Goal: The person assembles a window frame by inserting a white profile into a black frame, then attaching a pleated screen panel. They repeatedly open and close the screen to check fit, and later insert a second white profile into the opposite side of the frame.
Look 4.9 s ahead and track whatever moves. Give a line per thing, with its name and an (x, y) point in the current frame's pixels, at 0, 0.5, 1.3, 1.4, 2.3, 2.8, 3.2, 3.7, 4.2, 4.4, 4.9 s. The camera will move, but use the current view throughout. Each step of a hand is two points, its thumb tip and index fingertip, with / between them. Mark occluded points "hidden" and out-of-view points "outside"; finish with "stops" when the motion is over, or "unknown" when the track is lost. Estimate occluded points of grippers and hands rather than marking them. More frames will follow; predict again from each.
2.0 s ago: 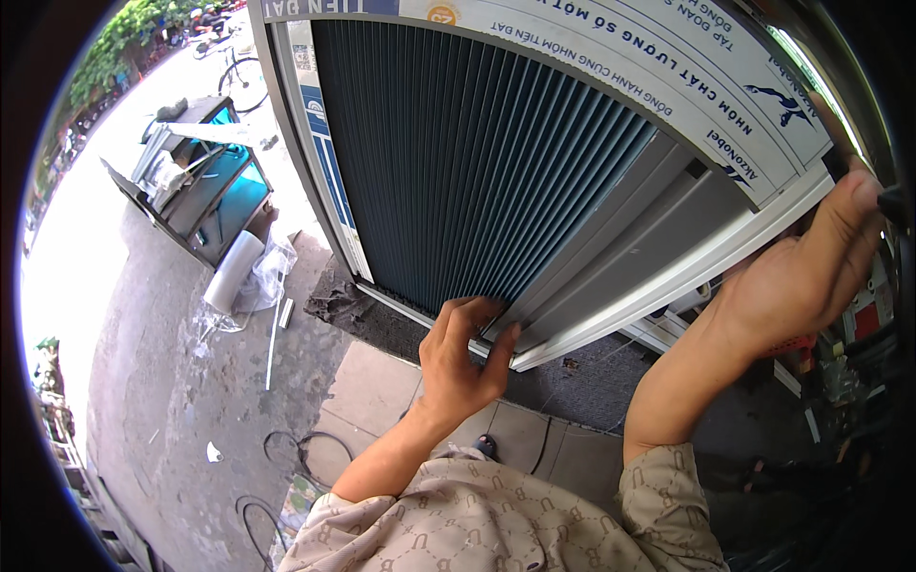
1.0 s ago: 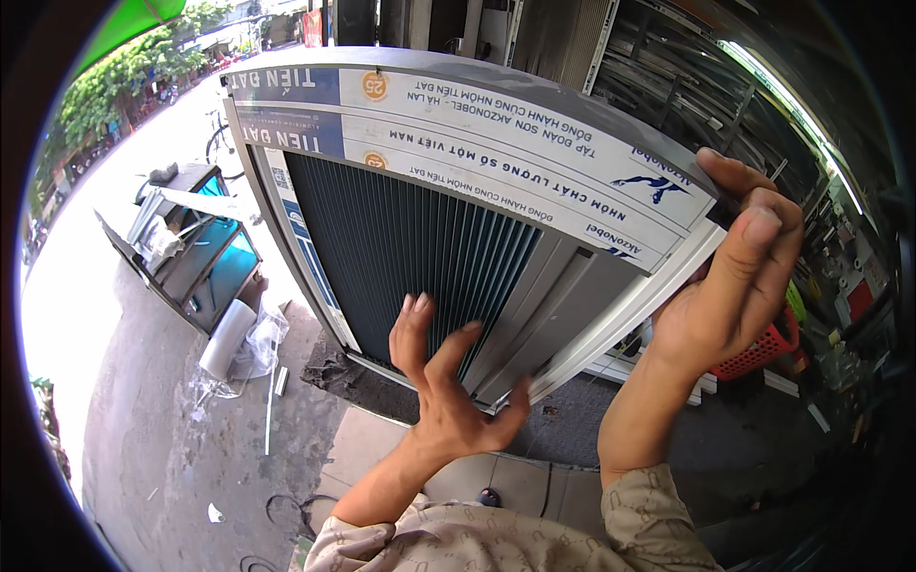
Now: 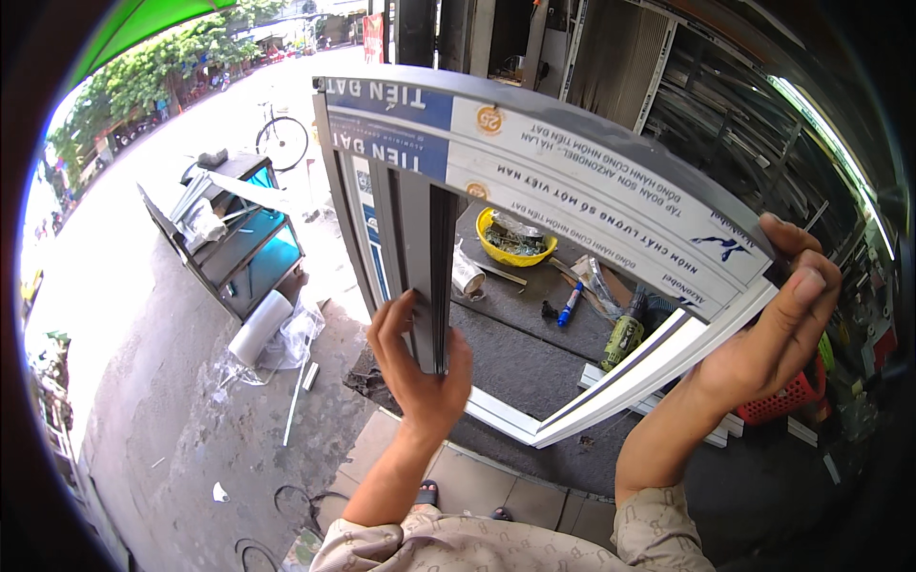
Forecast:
aluminium window frame with printed film: (558, 186) (572, 158) (651, 171) (664, 172) (750, 234) (720, 168) (641, 218) (598, 192) (590, 191) (584, 191) (629, 206)
dark pleated screen with grey pull bar: (415, 265) (444, 267) (512, 275) (513, 277) (520, 297) (537, 293) (516, 289) (515, 295) (514, 280) (502, 285) (497, 295)
left hand: (446, 334)/(399, 293) (486, 409)/(470, 359) (495, 423)/(505, 403) (504, 421)/(510, 402) (514, 418)/(516, 410) (519, 422)/(521, 411) (509, 404)/(509, 381) (591, 358)/(598, 282) (603, 369)/(607, 299) (587, 368)/(598, 306) (455, 277)/(426, 205)
right hand: (816, 278)/(790, 243) (823, 267)/(795, 222) (825, 254)/(799, 221) (826, 245)/(799, 219) (801, 294)/(834, 251) (814, 252)/(812, 234) (839, 272)/(808, 241) (824, 274)/(797, 248) (817, 271)/(795, 258) (813, 270)/(788, 251) (831, 280)/(811, 269)

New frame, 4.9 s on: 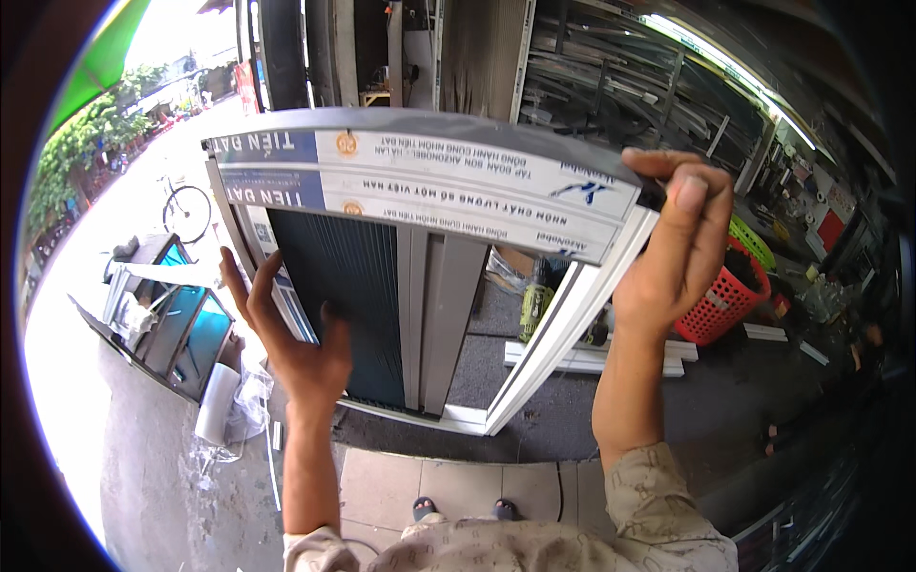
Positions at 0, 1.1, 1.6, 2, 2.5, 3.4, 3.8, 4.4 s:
aluminium window frame with printed film: (429, 189) (404, 183) (427, 217) (463, 220) (467, 201) (447, 195) (443, 200) (425, 224)
dark pleated screen with grey pull bar: (372, 307) (309, 296) (341, 367) stops
thin grey cord: hidden (683, 209) (635, 335) (638, 286) (614, 209) (591, 232) (619, 296) (586, 284)
left hand: (325, 303)/(274, 249) (354, 324)/(234, 292) (384, 255)/(345, 66) (547, 310)/(591, 133) (558, 256)/(585, 145) (535, 246)/(570, 149) (536, 248)/(563, 148) (555, 241)/(593, 148)
right hand: (694, 179)/(669, 176) (736, 222)/(691, 218) (700, 243)/(667, 252) (670, 242)/(640, 219) (631, 226)/(616, 221) (625, 277)/(601, 260) (639, 337)/(630, 299) (607, 298)/(581, 294)

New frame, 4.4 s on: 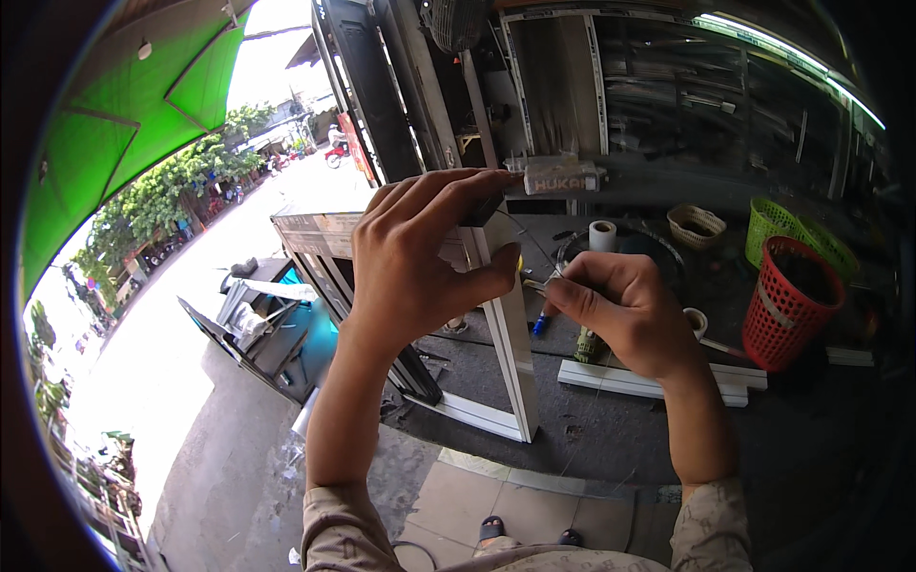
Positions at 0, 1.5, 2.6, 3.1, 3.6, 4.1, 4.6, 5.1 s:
aluminium window frame with printed film: (386, 243) (353, 237) (384, 229) (389, 227) (384, 226) (400, 217) (412, 211) (410, 228)
dark pleated screen with grey pull bar: (401, 365) (401, 365) (380, 303) (396, 308) (437, 302) (460, 298) (445, 301) (445, 313)
left hand: (496, 250)/(501, 176) (506, 290)/(396, 205) (405, 299)/(306, 282) (426, 385)/(398, 363) (503, 436)/(484, 394) (498, 444)/(499, 398) (494, 393)/(488, 387) (492, 398)/(491, 391)
right hand: (549, 294)/(543, 295) (468, 221)/(477, 184) (490, 187)/(498, 157) (478, 190)/(489, 163) (476, 192)/(490, 168) (493, 184)/(506, 154) (523, 184)/(533, 151) (504, 186)/(531, 148)

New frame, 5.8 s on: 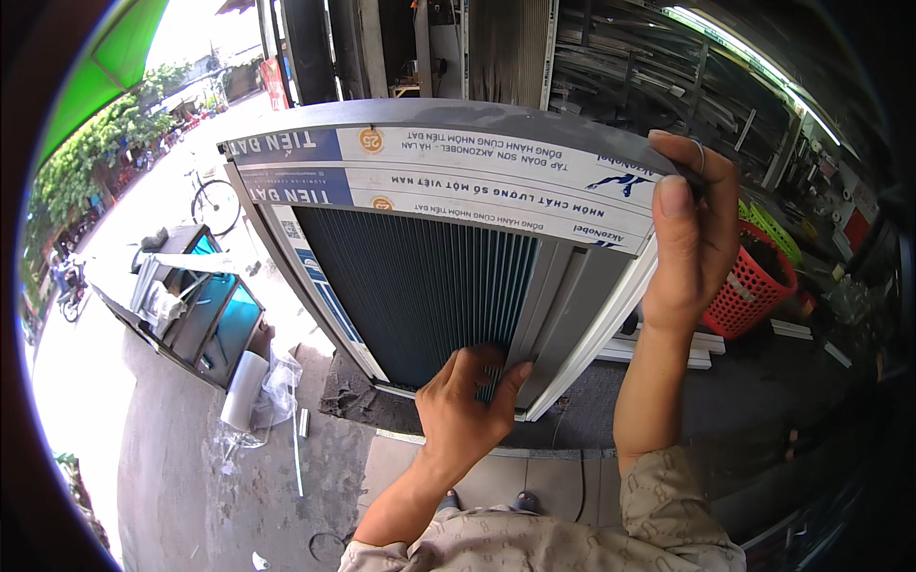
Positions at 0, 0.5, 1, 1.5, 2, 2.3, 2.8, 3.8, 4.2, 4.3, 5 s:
aluminium window frame with printed film: (458, 183) (464, 182) (434, 177) (488, 191) (518, 186) (461, 180) (472, 172) (470, 178) (469, 178) (465, 175) (452, 173)
dark pleated screen with grey pull bar: (429, 293) (400, 282) (366, 284) (357, 260) stops
thin grey cord: (701, 152) (703, 157) (705, 162) (706, 167) (709, 182) (687, 163) (677, 184) (676, 192) (674, 190) stops
left hand: (521, 365)/(499, 358) (447, 325)/(407, 279) (415, 364)/(380, 328) (491, 204)/(490, 95) (565, 260)/(632, 125) (509, 356)/(492, 293) (371, 241)/(438, 180) (436, 238)/(445, 184) (427, 243)/(440, 185) (431, 249)/(443, 185) (425, 240)/(435, 187)
right hand: (658, 178)/(666, 135) (683, 182)/(682, 141) (643, 173)/(653, 133) (687, 189)/(670, 116) (638, 242)/(679, 132) (611, 227)/(631, 137) (601, 237)/(632, 142) (602, 242)/(644, 138) (603, 240)/(639, 139) (600, 238)/(640, 141) (590, 232)/(637, 136)

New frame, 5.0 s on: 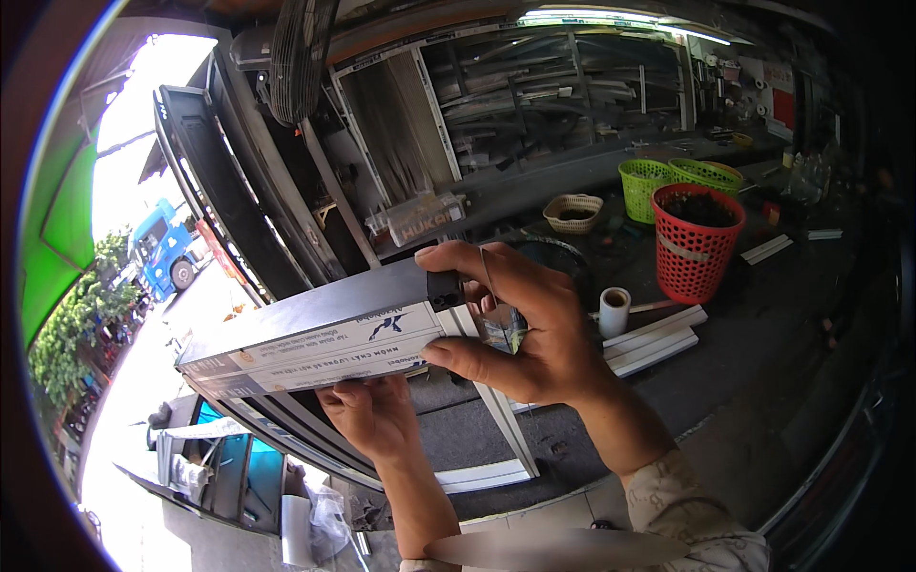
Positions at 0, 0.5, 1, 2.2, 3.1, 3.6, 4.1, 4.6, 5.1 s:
aluminium window frame with printed film: (315, 350) (332, 335) (335, 340) (345, 298) (362, 284) (357, 304) (329, 321) (280, 332) (243, 375)
dark pleated screen with grey pull bar: (308, 422) (308, 422) (308, 422) (376, 416) (388, 404) (369, 421) (356, 426) (332, 433) (339, 449)
thin grey cord: (487, 272) (523, 307) hidden (542, 302) hidden hidden (537, 304) hidden hidden
left hand: (333, 394)/(328, 346) (307, 382)/(308, 344) (361, 422)/(353, 397) (498, 490)/(487, 452) (479, 463)/(471, 465) (497, 443)/(416, 432) (438, 448)/(352, 441) (347, 451)/(276, 446) (343, 464)/(278, 459)
right hand: (429, 353)/(427, 252) (448, 376)/(461, 235) (447, 386)/(466, 220) (473, 295)/(464, 214) (493, 303)/(484, 213) (472, 317)/(477, 224) (443, 323)/(459, 232) (541, 354)/(513, 277) (651, 309)/(647, 306)

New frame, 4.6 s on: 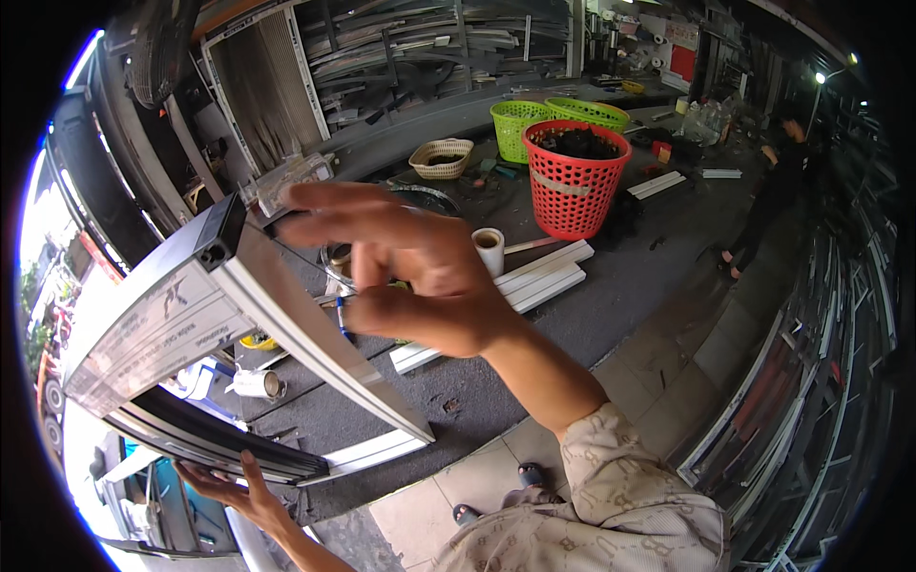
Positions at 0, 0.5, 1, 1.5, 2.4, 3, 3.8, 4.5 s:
aluminium window frame with printed film: (150, 336) (128, 394) (119, 417) (168, 370) (168, 370) (240, 237) (279, 361) (280, 351)
dark pleated screen with grey pull bar: (215, 436) (226, 453) (244, 458) (204, 430) stops
thin flat metal strip: (527, 245) (511, 250) (508, 252) (496, 250) (303, 344) (489, 445) (398, 453) (385, 456)
left hand: (238, 452)/(176, 463) (239, 467)/(184, 477) (256, 472)/(191, 485) (263, 486)/(217, 495) (273, 498)/(240, 491) (306, 488)/(286, 453) (307, 485)/(299, 463) (304, 485)/(297, 464)
right hand: (360, 315)/(318, 225) (531, 247)/(526, 244) (531, 249)/(527, 246) (510, 245)/(505, 239) (325, 330)/(325, 326) (580, 389)/(585, 380) (465, 421)/(494, 412) (443, 427)/(465, 409)

